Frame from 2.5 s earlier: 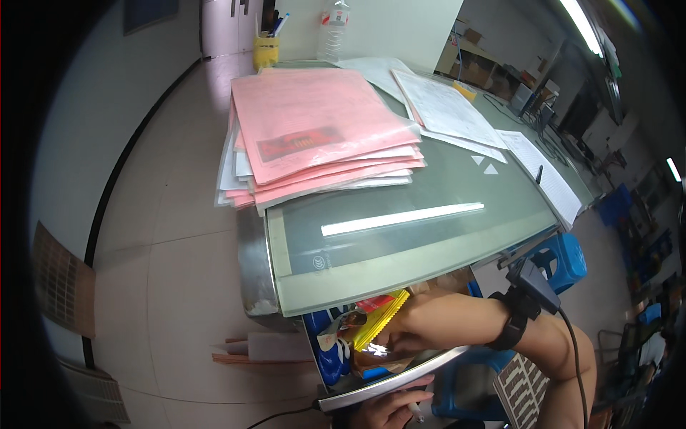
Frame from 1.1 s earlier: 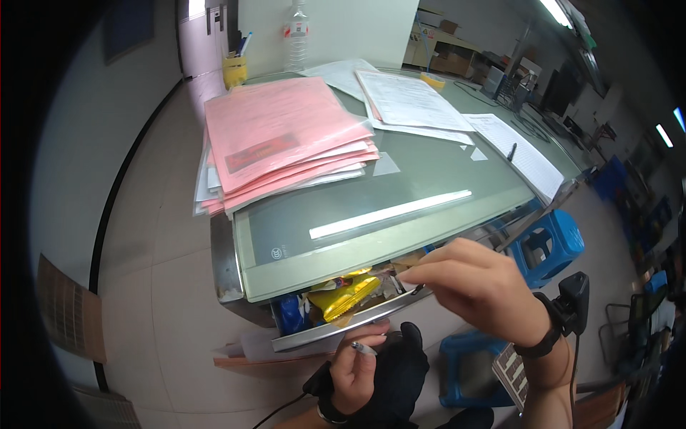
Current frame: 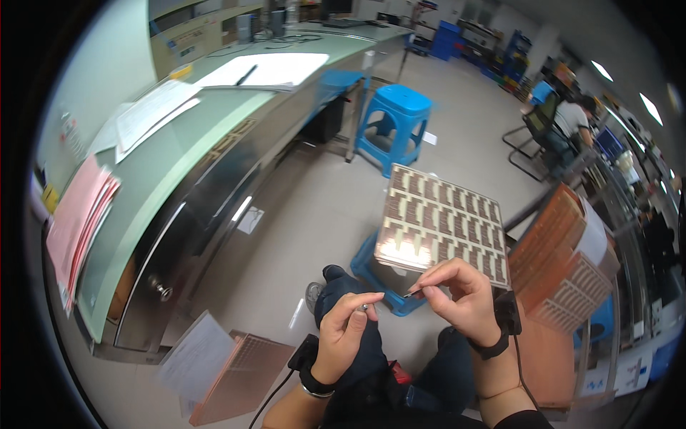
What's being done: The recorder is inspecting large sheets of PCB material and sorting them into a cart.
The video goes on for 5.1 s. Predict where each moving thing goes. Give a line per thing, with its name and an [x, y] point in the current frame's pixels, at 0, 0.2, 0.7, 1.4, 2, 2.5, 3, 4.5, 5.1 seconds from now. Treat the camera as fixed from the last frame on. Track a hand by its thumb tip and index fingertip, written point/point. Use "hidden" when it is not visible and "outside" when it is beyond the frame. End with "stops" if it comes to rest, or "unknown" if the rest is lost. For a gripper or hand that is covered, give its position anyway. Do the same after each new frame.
white-handled craft knife: [363, 308] [421, 312] [444, 314] [436, 309] [437, 307] [439, 307] stops
small knife blade: [411, 293] [447, 303] [472, 305] [465, 297] [461, 299] [463, 299] [464, 300] [461, 305] hidden
left hand: [367, 310]/[379, 295] [421, 314]/[430, 303] [446, 318]/[452, 307] [443, 312]/[447, 299] [442, 311]/[447, 299] [444, 312]/[448, 301] [444, 313]/[447, 302] [443, 315]/[446, 306] [443, 316]/[448, 309]
right hand: [424, 292]/[422, 280] [460, 302]/[463, 288] [472, 310]/[482, 297] [468, 304]/[477, 287] [466, 307]/[472, 296] [467, 309]/[473, 294] [468, 308]/[474, 295] [464, 310]/[466, 302] [453, 314]/[447, 301]

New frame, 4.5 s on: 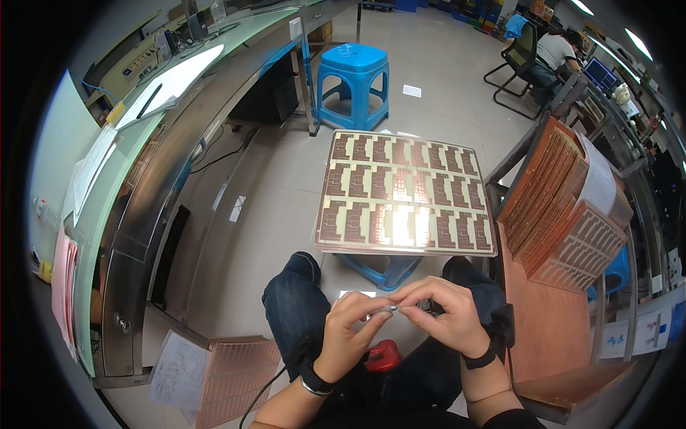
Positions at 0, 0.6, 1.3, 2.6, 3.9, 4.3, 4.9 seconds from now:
white-handled craft knife: [384, 311] [387, 305] [384, 293] [394, 373] [409, 336] stops
left hand: [387, 314]/[388, 303] [388, 315]/[398, 304] [381, 302]/[393, 305] [285, 272]/[311, 242] [292, 274]/[319, 246] unknown
right hand: [404, 312]/[406, 303] [397, 314]/[388, 299] [399, 294]/[390, 282] [357, 363]/[360, 352] [369, 333]/[364, 336] stops

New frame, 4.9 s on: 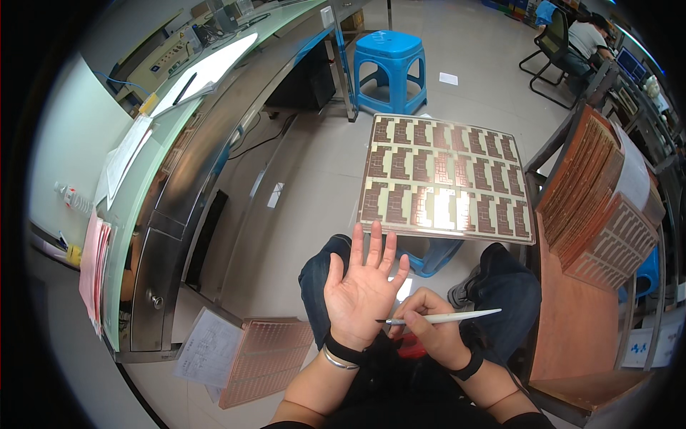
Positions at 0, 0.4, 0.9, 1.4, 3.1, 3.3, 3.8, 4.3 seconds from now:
white-handled craft knife: [445, 317] [452, 319] [562, 258] [509, 277] [557, 227] [537, 228] [517, 227] [574, 240]
copper-patterned PCB sheet: [446, 175] [446, 175] [446, 175] [446, 175] [449, 181] [450, 180] [443, 180] [450, 188]
right hand: [406, 313]/[402, 317] [412, 318]/[406, 320] [555, 227]/[543, 220] [482, 290]/[480, 286] [551, 214]/[543, 204] [536, 215]/[533, 209] [514, 226]/[516, 214] [566, 226]/[558, 216]

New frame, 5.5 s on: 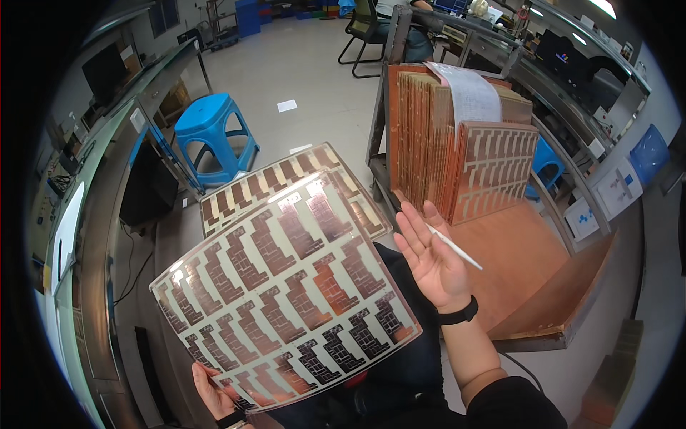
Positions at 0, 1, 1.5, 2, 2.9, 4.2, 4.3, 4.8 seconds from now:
white-handled craft knife: [454, 248] [458, 249] [435, 260] [438, 253] [442, 241] [469, 272] [500, 263] [446, 236]
copper-patterned PCB sheet: [284, 295] [283, 306] [260, 310] [273, 318] [228, 323] [402, 139] [496, 132] [515, 220]
copper-patterned PCB sheet: [281, 184] [281, 184] [281, 184] [281, 184] [281, 184] [281, 184] [281, 184] [289, 227]
left hand: [193, 366]/[200, 363] [202, 361]/[212, 370] [200, 359]/[208, 365] [186, 345]/[176, 331] [172, 349]/[180, 323] [198, 303]/[202, 288] [186, 303]/[190, 291] [194, 274]/[198, 267]
right hand: [439, 231]/[427, 203] [439, 228]/[428, 219] [407, 244]/[398, 235] [434, 181]/[408, 181] [411, 240]/[395, 226] [448, 249]/[443, 229] [491, 232]/[487, 215] [492, 229]/[497, 227]

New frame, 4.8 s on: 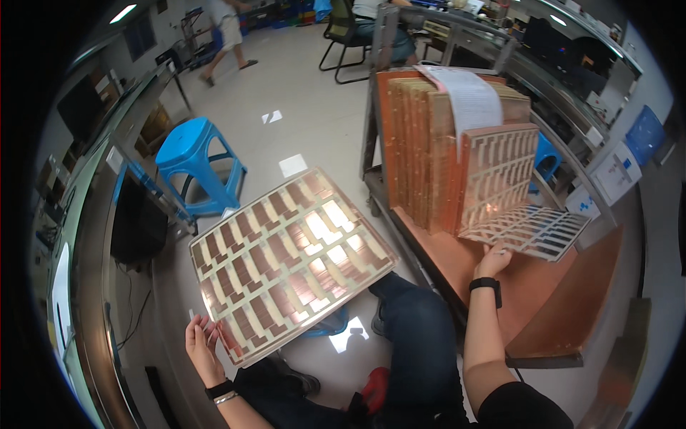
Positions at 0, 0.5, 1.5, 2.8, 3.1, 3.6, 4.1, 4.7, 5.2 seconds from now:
white-handled craft knife: [459, 263] [409, 241] [441, 223] hidden hidden [394, 282] [428, 264] [420, 277] [346, 308]
copper-patterned PCB sheet: [525, 230] [476, 182] stops
copper-patterned PCB sheet: [287, 263] [275, 263] [281, 263] [293, 327] [286, 311] [238, 278] [245, 277] [261, 294] [228, 247]
left hand: [196, 325]/[198, 316] [223, 323]/[222, 325] [204, 331]/[211, 329] [191, 343]/[182, 337] [188, 337]/[174, 321] [182, 348]/[190, 322] [186, 340]/[189, 319] [181, 345]/[197, 323] [197, 352]/[196, 319]
right hand: [501, 238]/[505, 235] [395, 239]/[390, 223] [407, 207]/[392, 199] [422, 194]/[403, 192] [416, 222]/[390, 211] [357, 266]/[345, 254] [395, 243]/[381, 232] [378, 268]/[358, 254] [322, 298]/[314, 268]

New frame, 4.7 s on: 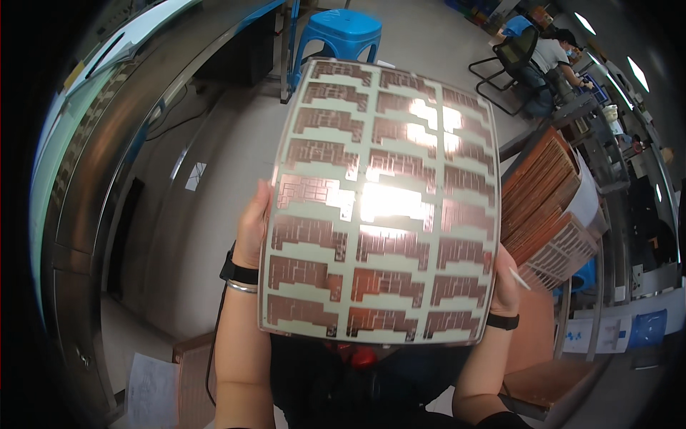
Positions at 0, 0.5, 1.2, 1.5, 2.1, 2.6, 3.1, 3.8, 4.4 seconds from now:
white-handled craft knife: [519, 279] [457, 263] [555, 298] [555, 303] [551, 296] [544, 288] [546, 296] [549, 307] [548, 299]
copper-patterned PCB sheet: [386, 198] [405, 138] [420, 210] [424, 213] [435, 223] [432, 222] [392, 228] [423, 226] [438, 219]
left hand: [256, 179]/[293, 173] [287, 199]/[305, 168] [295, 186]/[313, 172] [299, 188]/[316, 174] [286, 191]/[298, 180] [267, 193]/[285, 187] [295, 206]/[309, 189] [253, 217]/[268, 199] [240, 203]/[263, 192]
right hand: [499, 252]/[483, 232] [447, 242]/[451, 215] [548, 266]/[538, 249] [550, 269]/[541, 253] [550, 266]/[536, 254] [540, 259]/[532, 247] [535, 256]/[524, 239] [548, 276]/[542, 262] [547, 279]/[540, 262]

